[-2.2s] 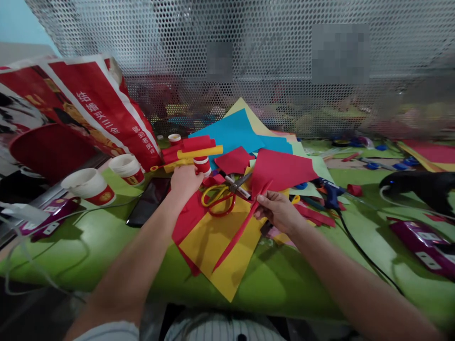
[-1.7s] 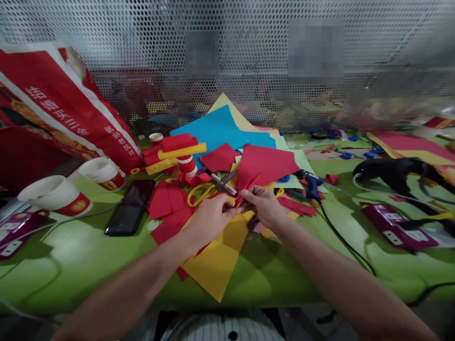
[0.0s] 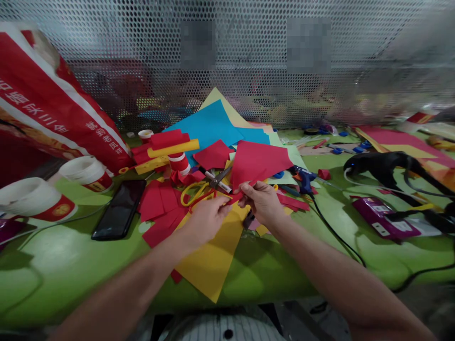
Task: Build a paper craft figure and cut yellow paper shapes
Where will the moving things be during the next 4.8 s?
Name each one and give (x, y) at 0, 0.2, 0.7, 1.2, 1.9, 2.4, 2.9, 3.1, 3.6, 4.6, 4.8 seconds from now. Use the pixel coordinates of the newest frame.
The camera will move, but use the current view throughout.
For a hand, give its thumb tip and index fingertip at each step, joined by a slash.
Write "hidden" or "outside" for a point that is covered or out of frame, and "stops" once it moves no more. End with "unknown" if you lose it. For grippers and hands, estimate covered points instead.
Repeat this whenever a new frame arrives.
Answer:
long red paper strip: (235, 199) (237, 196) (231, 205) (236, 198) (231, 200) (230, 200) (231, 201) (232, 200) (234, 197) (223, 228) (227, 218)
left hand: (231, 207)/(233, 210) (221, 212)/(233, 194) (232, 210)/(236, 214) (223, 209)/(235, 190) (229, 207)/(238, 194) (229, 207)/(239, 201) (232, 207)/(234, 212) (234, 208)/(235, 217) (236, 205)/(236, 216) stops
right hand: (242, 185)/(241, 192) (240, 186)/(242, 191) (244, 190)/(241, 191) (239, 187)/(246, 196) (233, 193)/(241, 201) (231, 196)/(237, 201) (235, 193)/(244, 200) (235, 195)/(242, 200) (235, 193)/(246, 201) (242, 188)/(244, 194) (245, 182)/(250, 190)

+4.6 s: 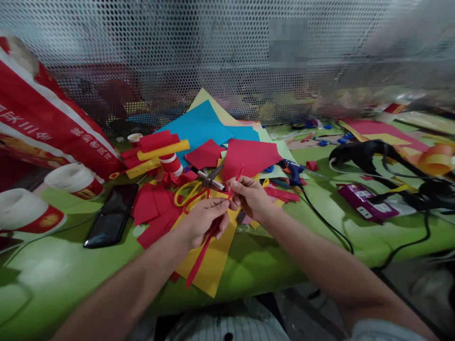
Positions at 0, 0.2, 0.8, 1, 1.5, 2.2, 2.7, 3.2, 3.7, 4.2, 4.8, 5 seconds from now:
long red paper strip: (215, 224) (219, 215) (225, 196) (228, 193) (223, 196) (223, 194) (221, 187) (215, 190) (183, 182) (192, 184) (178, 183) (169, 179)
large red paper sheet: (250, 157) (250, 157) (250, 157) (250, 157) (250, 157) (250, 157) (250, 157) (250, 157) (250, 157) (250, 157) (238, 136) (229, 87)
left hand: (230, 201)/(233, 212) (229, 202)/(231, 211) (221, 204)/(222, 211) (217, 204)/(225, 194) (222, 204)/(226, 189) (218, 199)/(220, 191) (226, 192)/(225, 192) (216, 192)/(216, 189) (195, 179)/(195, 183) (201, 183)/(198, 186) (188, 181)/(187, 180) (181, 179)/(180, 178)
right hand: (230, 183)/(234, 190) (234, 177)/(239, 186) (241, 172)/(249, 181) (240, 170)/(249, 180) (236, 176)/(234, 180) (232, 186)/(235, 180) (234, 180)/(238, 177) (230, 187)/(234, 184) (249, 171)/(249, 171) (291, 165)/(293, 166) (257, 130)/(259, 131) (250, 106)/(253, 107)

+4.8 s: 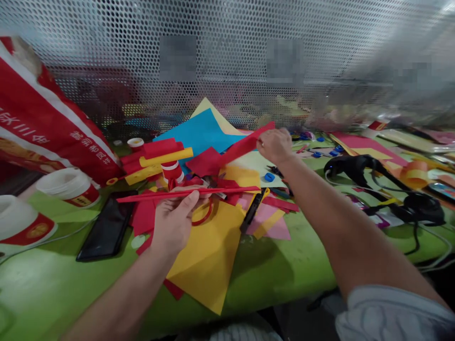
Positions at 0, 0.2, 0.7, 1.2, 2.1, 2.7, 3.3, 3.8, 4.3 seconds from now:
long red paper strip: (189, 193) (181, 190) (183, 191) (185, 191) (197, 196) (199, 196) (197, 192) (191, 194) (191, 194)
large red paper sheet: (243, 146) (237, 100) (205, 143) (203, 146) (200, 151) stops
blue hot glue gun: (291, 180) (291, 180) (291, 180) (291, 180) (290, 177) (300, 173) (314, 157) (254, 204) (253, 202)
left hand: (200, 192)/(199, 191) (193, 190)/(192, 188) (192, 190)/(192, 189) (193, 191)/(194, 190) (210, 197)/(206, 198) (211, 196)/(207, 198) (204, 192)/(201, 195) stops
right hand: (260, 141)/(262, 141) (255, 118)/(257, 119) (201, 158)/(198, 156) unknown

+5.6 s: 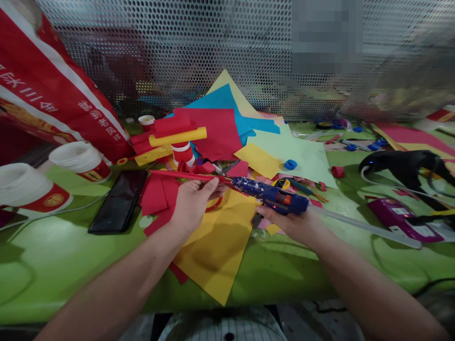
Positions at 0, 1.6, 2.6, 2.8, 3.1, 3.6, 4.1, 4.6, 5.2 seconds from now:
long red paper strip: (204, 178) (217, 186) (231, 198) (235, 199) (238, 202) (220, 181) (184, 165) (191, 171) (194, 173)
blue hot glue gun: (272, 195) hidden hidden hidden hidden hidden (378, 144) (347, 167) (339, 169)
left hand: (221, 179)/(222, 181) (237, 197)/(236, 200) (251, 210)/(250, 215) (250, 215)/(254, 217) (251, 215)/(258, 221) (235, 190)/(238, 194) (203, 166)/(201, 165) (211, 172)/(210, 171) (210, 172)/(209, 174)

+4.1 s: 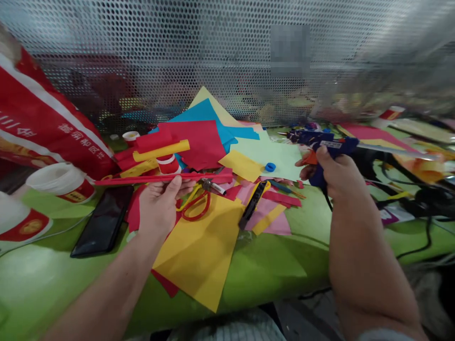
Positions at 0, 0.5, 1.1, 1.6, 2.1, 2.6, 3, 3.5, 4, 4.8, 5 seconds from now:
long red paper strip: (166, 179) (174, 184) (176, 186) (203, 191) (213, 193) (217, 196) (214, 198) (231, 189) (255, 180) (239, 184) (239, 183)
blue hot glue gun: (321, 149) (314, 167) (291, 173) stops
left hand: (185, 178)/(183, 178) (192, 183)/(192, 182) (191, 184)/(191, 185) (205, 192)/(205, 193) (209, 195)/(209, 197) (213, 202)/(212, 200) (212, 199)/(213, 200) (215, 200)/(210, 195) (196, 187)/(202, 194) (201, 195)/(199, 191) (204, 200)/(202, 193)
right hand: (310, 148)/(304, 161) (313, 159)/(307, 167) (254, 177)/(263, 183) (218, 193)/(219, 193) (218, 196)/(219, 193) (223, 195)/(224, 200) (221, 202)/(219, 201) (232, 189)/(235, 186) (248, 184)/(251, 179) stops

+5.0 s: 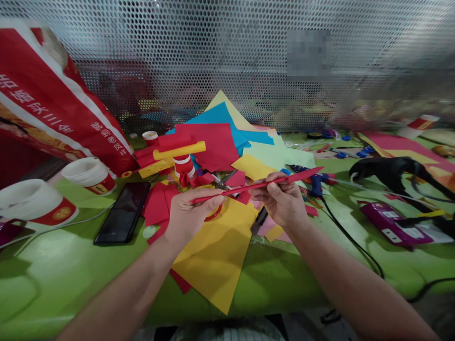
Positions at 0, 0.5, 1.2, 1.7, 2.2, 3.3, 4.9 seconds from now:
long red paper strip: (259, 186) (249, 191) (256, 191) (253, 195) (244, 204) (238, 212) (227, 224)
left hand: (223, 200)/(220, 193) (224, 209)/(231, 204) (208, 189)/(223, 185) (230, 210)/(233, 213) (236, 211)/(236, 216) (244, 217)/(239, 221) (244, 210)/(241, 213)
right hand: (269, 185)/(268, 181) (265, 183)/(262, 181) (265, 189)/(262, 187) (249, 200)/(248, 197) (239, 208)/(239, 210) (239, 212)/(240, 209) (245, 194)/(250, 201)

